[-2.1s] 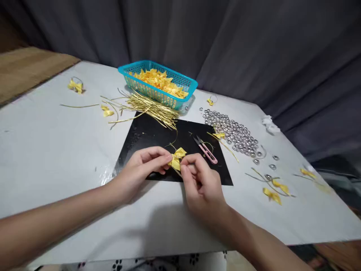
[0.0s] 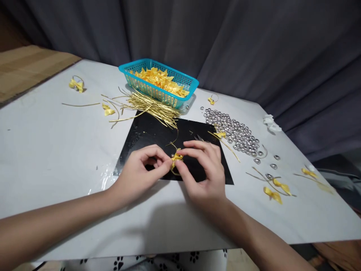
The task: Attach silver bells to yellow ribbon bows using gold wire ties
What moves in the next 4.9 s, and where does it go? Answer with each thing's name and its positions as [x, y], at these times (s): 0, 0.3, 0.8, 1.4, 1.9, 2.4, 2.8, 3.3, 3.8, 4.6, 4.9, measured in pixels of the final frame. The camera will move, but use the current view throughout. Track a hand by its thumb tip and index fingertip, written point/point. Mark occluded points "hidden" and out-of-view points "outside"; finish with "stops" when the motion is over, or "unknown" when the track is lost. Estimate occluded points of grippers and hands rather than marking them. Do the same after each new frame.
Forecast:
yellow ribbon bow with silver bell: [176, 160] [173, 164] [176, 161] [167, 144] [168, 145] [164, 148] [168, 148] [167, 141] [167, 141] [172, 151] [172, 151]
gold wire tie: [175, 172] [175, 176] [177, 168] [174, 159] [175, 159] [179, 142] [183, 125] [194, 125] [195, 140] [198, 132] [201, 131]
left hand: [173, 160]/[169, 167] [173, 162]/[171, 170] [171, 160]/[168, 167] [164, 143]/[159, 150] [164, 146]/[159, 151] [164, 144]/[158, 151] [163, 150]/[160, 156] [164, 140]/[162, 147] [168, 141]/[165, 140] [172, 155]/[168, 152] [170, 156]/[167, 153]
right hand: [180, 160]/[179, 156] [177, 160]/[174, 165] [182, 148]/[179, 153] [176, 143]/[177, 139] [171, 140]/[171, 142] [166, 138]/[161, 146] [208, 80]/[199, 95] [237, 72]/[232, 89] [219, 105]/[222, 108] [227, 82]/[230, 92] [238, 71]/[239, 88]

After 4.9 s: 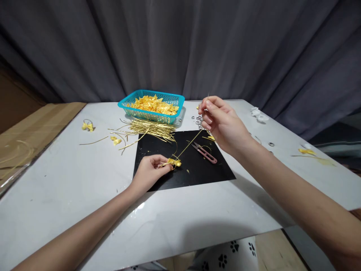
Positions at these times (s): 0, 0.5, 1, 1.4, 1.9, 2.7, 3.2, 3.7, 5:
yellow ribbon bow with silver bell: [174, 163] [173, 163] [169, 155] [173, 157] [175, 160] [177, 163] [180, 173] [180, 174] [181, 178]
pink thread snips: [205, 154] [205, 154] [205, 154] [205, 154] hidden hidden [206, 153] [209, 142] [190, 153]
gold wire tie: [191, 142] [190, 141] hidden hidden hidden [196, 161] [198, 164] [198, 161] [182, 161]
left hand: [173, 167]/[171, 165] [172, 166]/[170, 167] [172, 157]/[168, 159] [172, 156]/[169, 165] [173, 159]/[170, 168] [179, 165]/[175, 163] [180, 171]/[179, 167] [180, 172]/[181, 168] [180, 178]/[182, 177]
right hand: [201, 99]/[206, 109] [194, 105]/[197, 115] [169, 157]/[174, 160] [176, 154]/[180, 158] [174, 164]/[180, 163] [182, 157]/[186, 155] [202, 147]/[210, 149] [207, 136]/[209, 141] [180, 158]/[185, 159]

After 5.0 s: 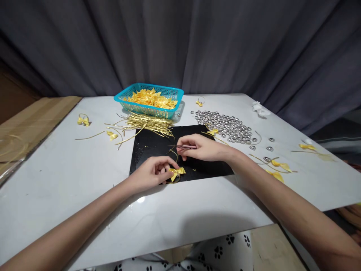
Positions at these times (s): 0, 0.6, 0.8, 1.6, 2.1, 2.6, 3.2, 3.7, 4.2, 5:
yellow ribbon bow with silver bell: [178, 173] [177, 175] [174, 169] [171, 165] [167, 165] [168, 166] stops
pink thread snips: [186, 148] [186, 145] [195, 138] [180, 170] [180, 166] [184, 168] [183, 166] [180, 167] stops
gold wire tie: [178, 156] [178, 156] [200, 153] stops
left hand: [177, 173]/[179, 172] [177, 171]/[180, 173] [176, 169]/[178, 166] [174, 172]/[177, 162] [175, 171]/[178, 162] [171, 165]/[180, 163] [172, 164]/[177, 156] [173, 165]/[178, 157] stops
right hand: [177, 153]/[181, 154] [175, 149]/[177, 148] [192, 140]/[193, 149] [175, 168]/[193, 179] [177, 163]/[188, 174] [182, 167]/[193, 179] [183, 167]/[192, 179] [179, 166]/[191, 176] stops

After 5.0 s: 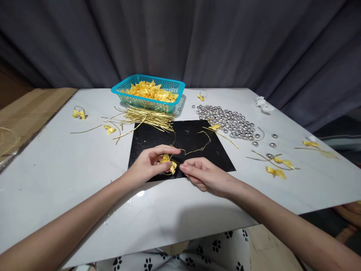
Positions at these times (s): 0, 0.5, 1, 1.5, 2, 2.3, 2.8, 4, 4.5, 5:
yellow ribbon bow with silver bell: [169, 163] [169, 164] [169, 164] [170, 164] [172, 164] [172, 163] [172, 164] [171, 166] [166, 159] [171, 151]
pink thread snips: [180, 164] [181, 164] [181, 164] [181, 164] [182, 163] [183, 164] [183, 163] [182, 162] [195, 158] hidden
left hand: [174, 163]/[180, 153] [174, 165]/[182, 154] [174, 166]/[182, 153] [174, 166]/[181, 151] [177, 164]/[182, 147] [177, 164]/[183, 146] [177, 165]/[184, 146] [176, 167]/[183, 148] [172, 158]/[166, 131] [173, 154]/[173, 137]
right hand: [179, 164]/[191, 175] [179, 164]/[192, 175] [180, 163]/[192, 174] [179, 166]/[192, 175] [181, 163]/[193, 173] [180, 163]/[193, 173] [181, 162]/[194, 173] [180, 162]/[192, 172] [193, 160]/[201, 164] [173, 148]/[177, 152]

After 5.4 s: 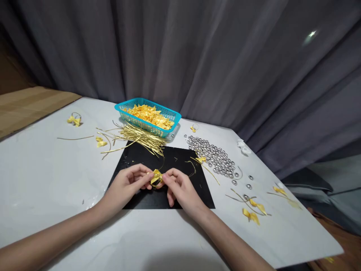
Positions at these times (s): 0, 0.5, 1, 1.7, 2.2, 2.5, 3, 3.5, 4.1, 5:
yellow ribbon bow with silver bell: [156, 178] [156, 175] [157, 178] [156, 184] [165, 180] [166, 181] [158, 178] [159, 181] [158, 187] [157, 186]
left hand: [157, 174]/[155, 178] [152, 169]/[148, 175] [155, 173]/[150, 179] [152, 173]/[147, 183] [157, 182]/[153, 191] [160, 183]/[156, 191] [155, 177]/[152, 188] [154, 180]/[154, 181] [152, 182]/[155, 182] [148, 171]/[147, 176]
right hand: [161, 173]/[165, 180] [162, 175]/[165, 174] [157, 179]/[162, 182] [162, 173]/[155, 177] [164, 172]/[163, 176] [165, 173]/[163, 176] [155, 185]/[158, 176] [154, 187]/[154, 181] [153, 191]/[154, 186] [155, 190]/[157, 185]

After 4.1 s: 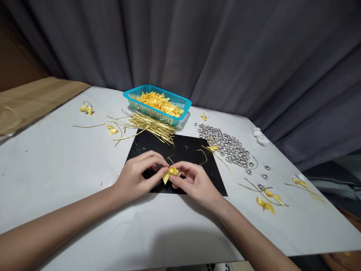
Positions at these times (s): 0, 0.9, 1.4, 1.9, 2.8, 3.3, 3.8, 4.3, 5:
yellow ribbon bow with silver bell: [171, 173] [171, 172] [167, 162] [165, 161] [171, 169] [172, 167] [172, 170] [172, 170] [173, 165]
left hand: [165, 168]/[168, 168] [161, 157]/[160, 162] [164, 158]/[162, 164] [161, 155]/[160, 161] [170, 163]/[170, 165] [169, 167]/[168, 162] [173, 170]/[169, 174] [172, 166]/[168, 170] [171, 164]/[169, 170]
right hand: [167, 176]/[167, 172] [170, 175]/[171, 171] [172, 168]/[172, 166] [178, 166]/[179, 159] [175, 164]/[173, 172] [180, 163]/[178, 170] [178, 162]/[177, 169] [176, 165]/[179, 166] [170, 167]/[171, 172]

